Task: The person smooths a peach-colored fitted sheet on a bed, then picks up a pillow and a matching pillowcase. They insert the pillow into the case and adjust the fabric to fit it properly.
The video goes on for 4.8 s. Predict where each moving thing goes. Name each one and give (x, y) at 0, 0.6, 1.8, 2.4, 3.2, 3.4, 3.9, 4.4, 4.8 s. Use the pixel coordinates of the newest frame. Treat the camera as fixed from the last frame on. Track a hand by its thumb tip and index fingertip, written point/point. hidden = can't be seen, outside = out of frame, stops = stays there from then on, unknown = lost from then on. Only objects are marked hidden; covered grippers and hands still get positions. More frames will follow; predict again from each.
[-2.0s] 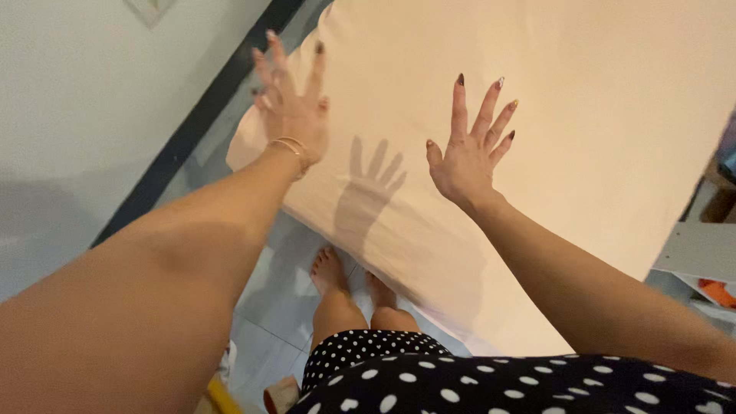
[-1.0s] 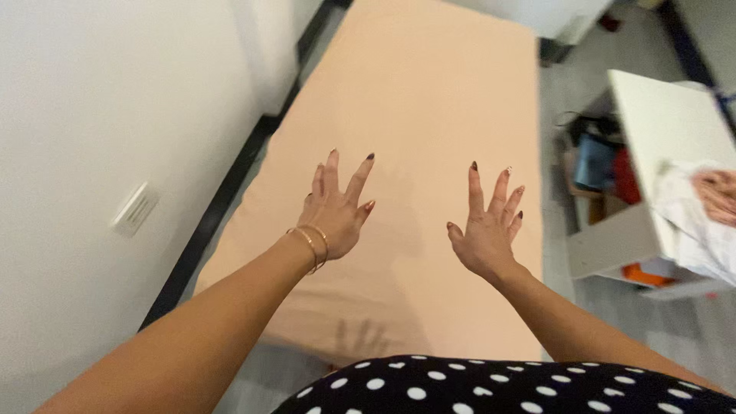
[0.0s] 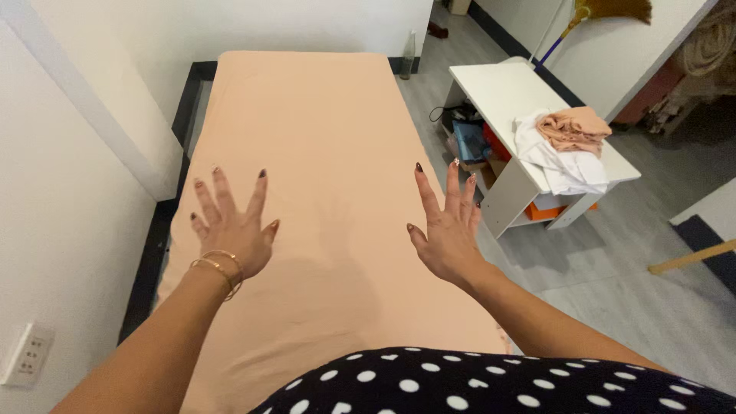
left hand: (278, 225)/(264, 175) (316, 289)/(292, 231) (466, 222)/(456, 163) (556, 211)/(546, 154) (544, 118)/(536, 67) (542, 103)/(532, 55) (545, 112)/(521, 80) (549, 136)/(524, 100) (558, 170)/(539, 137)
right hand: (410, 229)/(417, 172) (451, 247)/(455, 182) (567, 210)/(585, 153) (659, 184)/(671, 130) (600, 98)/(605, 49) (584, 85)/(586, 38) (560, 61)/(554, 17) (543, 80)/(532, 35) (544, 88)/(534, 40)

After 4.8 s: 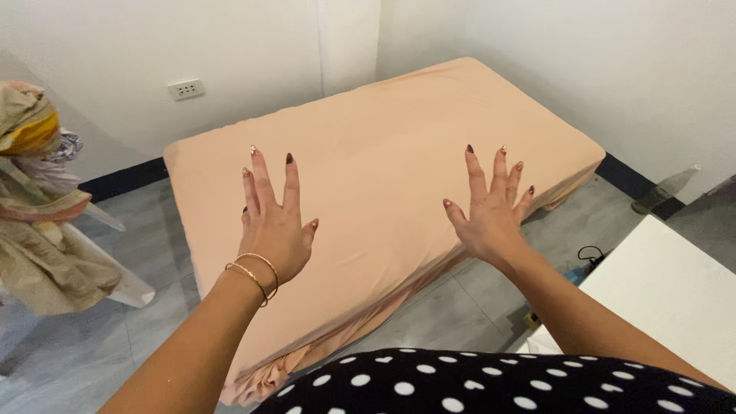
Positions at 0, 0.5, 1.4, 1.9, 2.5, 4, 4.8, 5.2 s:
peach pillowcase: (628, 386) (628, 386) (628, 386) (617, 372) (613, 375) (643, 326) (529, 375) (415, 374)
left hand: (313, 223)/(288, 158) (325, 236)/(297, 181) (510, 299)/(501, 242) (517, 319)/(505, 266) (518, 323)/(503, 273) (522, 331)/(513, 274) (475, 227)/(473, 230) (355, 305)/(323, 306)
right hand: (447, 205)/(470, 153) (449, 228)/(478, 177) (599, 323)/(616, 291) (602, 371)/(591, 340) (604, 399)/(598, 397) (665, 304)/(668, 272) (558, 263)/(545, 213) (514, 172)/(498, 173)

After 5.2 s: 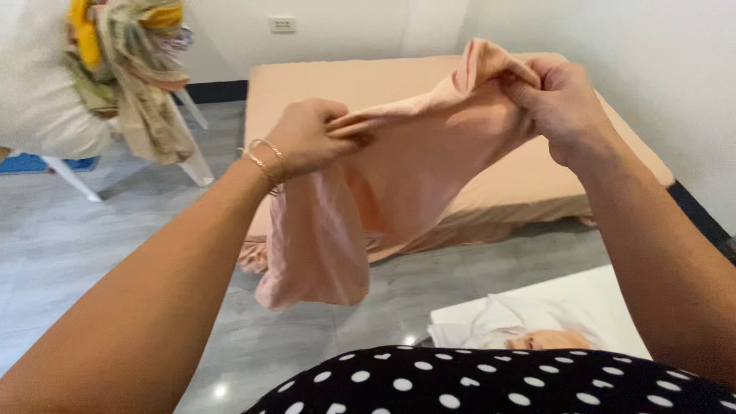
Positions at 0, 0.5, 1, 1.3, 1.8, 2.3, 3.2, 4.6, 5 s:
peach pillowcase: (385, 173) (270, 205) (136, 191) (78, 156) (38, 114) (37, 91) outside outside outside
left hand: (366, 143)/(347, 145) (258, 149)/(256, 145) (72, 79)/(98, 95) outside outside (29, 52)/outside outside outside outside
right hand: (506, 76)/(497, 81) (312, 54)/(304, 69) (185, 179)/(191, 162) (234, 121)/(237, 123) (181, 66)/(188, 60) outside outside/(6, 101) outside outside

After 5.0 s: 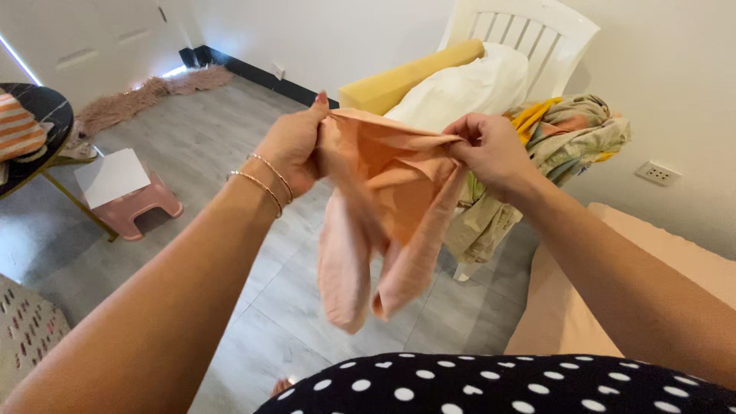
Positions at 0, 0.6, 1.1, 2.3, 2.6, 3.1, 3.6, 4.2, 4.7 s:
peach pillowcase: (385, 207) (365, 194) (335, 170) (312, 148) (320, 150) (306, 159) (311, 170) (337, 181) (329, 213)
white pillow: (466, 94) (466, 94) (466, 94) (466, 94) (458, 107) (454, 105) (486, 91) (461, 102) (437, 129)
left hand: (326, 89)/(342, 114) (309, 139)/(307, 149) (283, 65)/(293, 61) (320, 97)/(329, 78) (318, 98)/(326, 79) (320, 106)/(329, 91) (329, 125)/(331, 106) (372, 133)/(365, 125) (406, 177)/(399, 150)
right hand: (445, 142)/(445, 134) (391, 112)/(395, 107) (422, 200)/(426, 194) (396, 194)/(379, 171) (416, 176)/(415, 168) (496, 31)/(496, 30) outside (517, 11)/(527, 8) (499, 77)/(506, 104)

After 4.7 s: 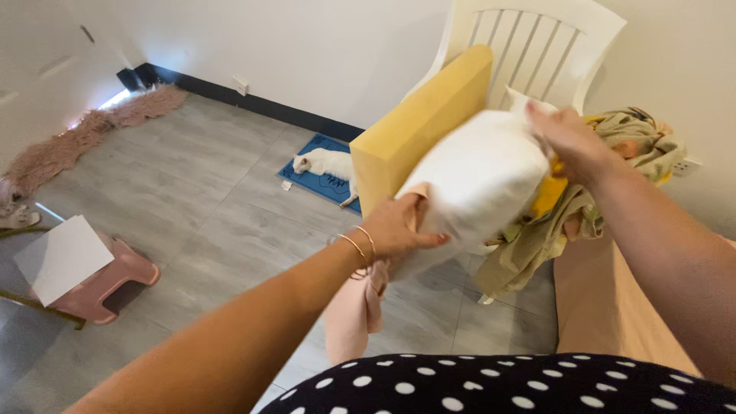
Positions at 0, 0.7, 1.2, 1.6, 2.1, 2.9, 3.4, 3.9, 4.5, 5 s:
peach pillowcase: (357, 299) (370, 270) (356, 255) (363, 254) (416, 321) outside outside outside outside outside
white pillow: (474, 184) (511, 215) (557, 156) (588, 214) (676, 402) outside outside outside outside outside
left hand: (445, 245)/(421, 201) (398, 218)/(385, 203) (378, 178)/(373, 159) (407, 154)/(399, 151) (501, 184)/(472, 214) outside/(690, 338) outside outside outside outside
right hand: (530, 103)/(534, 128) (556, 146)/(565, 152) (644, 68)/(646, 67) outside outside outside outside outside outside outside

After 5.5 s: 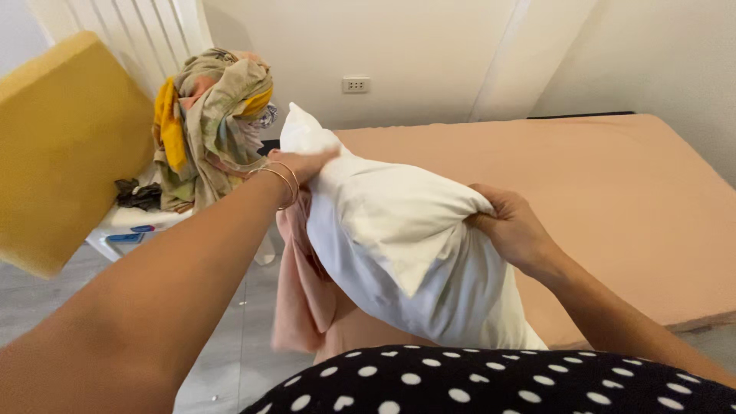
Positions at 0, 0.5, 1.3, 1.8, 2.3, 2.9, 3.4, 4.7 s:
peach pillowcase: (301, 276) (323, 265) (302, 251) (327, 228) (328, 235) (298, 169) (309, 196) (314, 146)
white pillow: (408, 241) (433, 235) (437, 222) (456, 235) (424, 249) (497, 221) (401, 244) (374, 249)
left hand: (328, 139)/(305, 158) (349, 139)/(337, 148) (309, 114)/(293, 121) (438, 124)/(428, 124) (425, 148)/(421, 149) (268, 91)/(273, 42) (358, 130)/(378, 91) (340, 110)/(366, 32)
right hand: (468, 214)/(452, 201) (424, 210)/(437, 147) (510, 187)/(499, 163) (458, 155)/(448, 138) (436, 193)/(441, 171) (536, 133)/(539, 118) (413, 181)/(392, 154) (368, 183)/(362, 137)

